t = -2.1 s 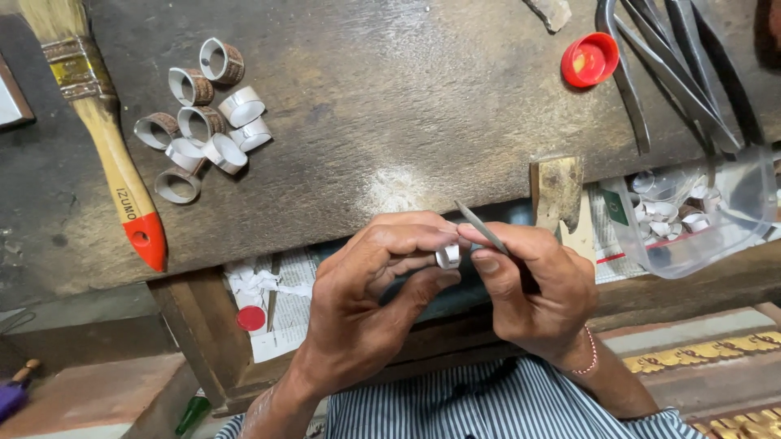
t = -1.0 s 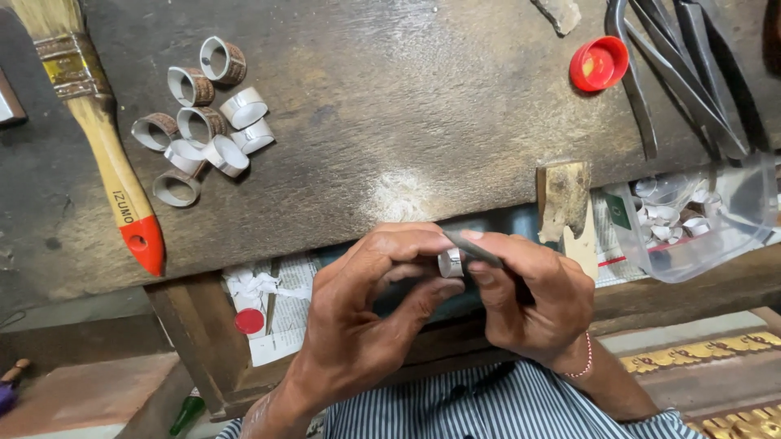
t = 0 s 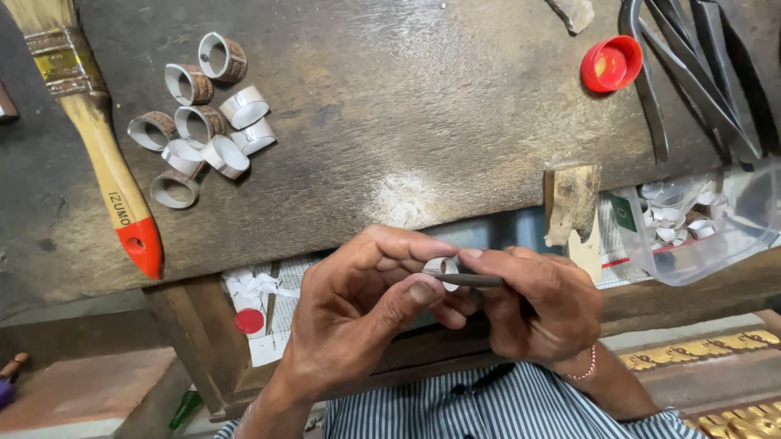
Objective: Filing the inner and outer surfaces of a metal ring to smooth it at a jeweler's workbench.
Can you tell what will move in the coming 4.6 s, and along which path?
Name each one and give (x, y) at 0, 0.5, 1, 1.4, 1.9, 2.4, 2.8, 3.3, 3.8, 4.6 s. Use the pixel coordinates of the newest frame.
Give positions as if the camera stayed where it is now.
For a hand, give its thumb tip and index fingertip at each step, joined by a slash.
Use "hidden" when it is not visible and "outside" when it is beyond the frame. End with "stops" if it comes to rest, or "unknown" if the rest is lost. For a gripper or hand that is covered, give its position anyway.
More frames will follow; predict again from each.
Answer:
silver metal ring: (442, 272) (439, 266) (441, 263) (441, 261) (443, 261) (441, 262) (446, 262) (443, 259) (441, 258) (405, 228)
slim metal hand file: (467, 279) (471, 281) (454, 277) (449, 278) (453, 279) (453, 284) (447, 279) (439, 273) (434, 272) (457, 215)
left hand: (430, 286)/(445, 253) (420, 270)/(440, 250) (419, 272)/(441, 247) (415, 270)/(444, 243) (419, 268)/(449, 236) (416, 267)/(442, 236) (415, 265)/(437, 244) (453, 296)/(444, 230) (440, 281)/(446, 230) (411, 241)/(396, 197)
right hand: (491, 287)/(474, 259) (492, 287)/(472, 258) (485, 286)/(468, 258) (481, 281)/(470, 258) (484, 282)/(470, 260) (484, 288)/(471, 261) (482, 282)/(469, 257) (473, 279)/(470, 252) (481, 289)/(468, 251) (491, 262)/(489, 221)

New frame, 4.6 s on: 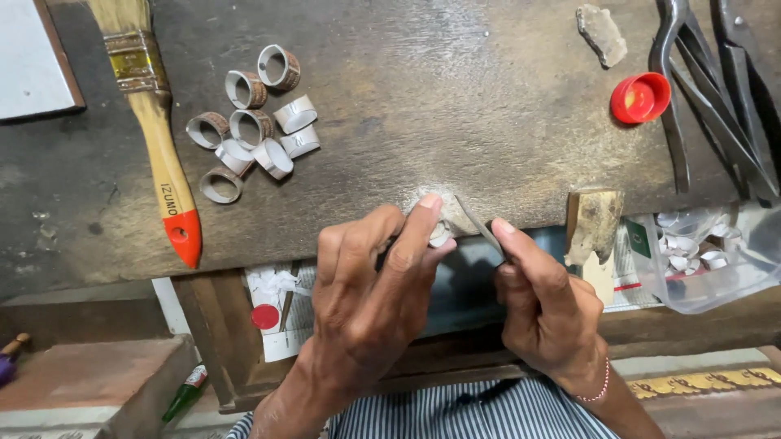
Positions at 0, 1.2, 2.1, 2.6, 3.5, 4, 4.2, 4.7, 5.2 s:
slim metal hand file: (480, 226) (459, 240) (460, 234) (463, 234) (463, 232) (465, 233) (470, 238) (464, 238) (464, 232)
left hand: (442, 245)/(432, 204) (444, 241)/(432, 209) (456, 238)/(434, 217) (451, 238)/(430, 218) (452, 245)/(431, 221) (452, 245)/(434, 223) (449, 249)/(435, 219) stops
right hand: (509, 273)/(510, 233) (520, 267)/(490, 248) (512, 268)/(487, 244) (524, 264)/(489, 245) (519, 267)/(491, 240) (528, 271)/(493, 241) (533, 278)/(499, 248) (531, 280)/(494, 250) (528, 272)/(492, 242)

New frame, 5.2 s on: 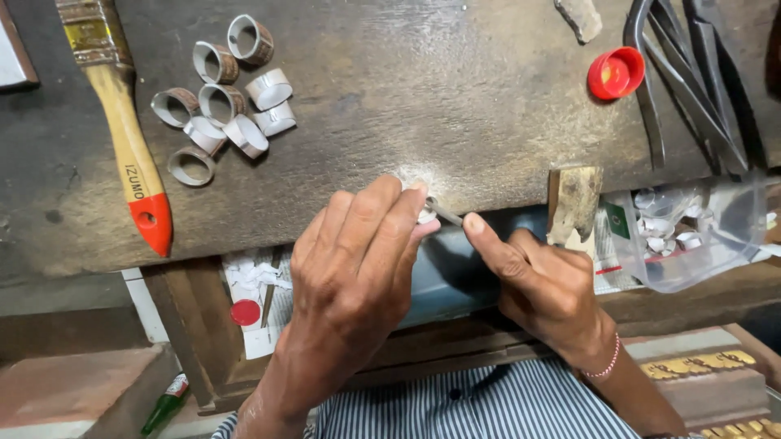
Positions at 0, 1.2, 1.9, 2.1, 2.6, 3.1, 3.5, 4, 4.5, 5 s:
silver metal ring: (426, 211) (430, 207) (434, 205) (429, 205) (444, 202) (443, 200) (443, 202) (441, 195) stops
slim metal hand file: (448, 215) (454, 215) (449, 217) (451, 218) (465, 210) (472, 198) (458, 210) (452, 212) (436, 196) (439, 195)
left hand: (432, 220)/(419, 191) (438, 218)/(421, 192) (446, 220)/(424, 190) (443, 221)/(420, 187) (476, 218)/(424, 197) (467, 217)/(425, 193) (462, 222)/(427, 194) (455, 205)/(427, 189) stops
right hand: (512, 253)/(476, 223) (500, 251)/(479, 221) (491, 256)/(478, 224) (496, 258)/(481, 224) (516, 255)/(502, 222) (529, 252)/(514, 217) (515, 259)/(497, 224) (514, 263)/(486, 224) (517, 250)/(472, 213) (512, 249)/(477, 211)

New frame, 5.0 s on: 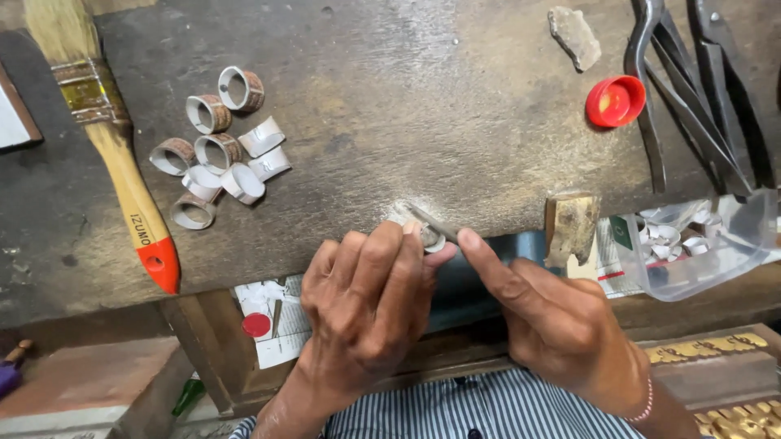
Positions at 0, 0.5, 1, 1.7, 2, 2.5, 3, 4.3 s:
slim metal hand file: (433, 223) (451, 237) (445, 233) (454, 241) (443, 232) (455, 246) (453, 239) (436, 232)
right hand: (506, 276)/(471, 243) (520, 294)/(485, 259) (517, 295)/(484, 254) (518, 295)/(489, 254) (508, 286)/(482, 248) (518, 304)/(488, 260) (514, 293)/(489, 256) (510, 291)/(474, 250)

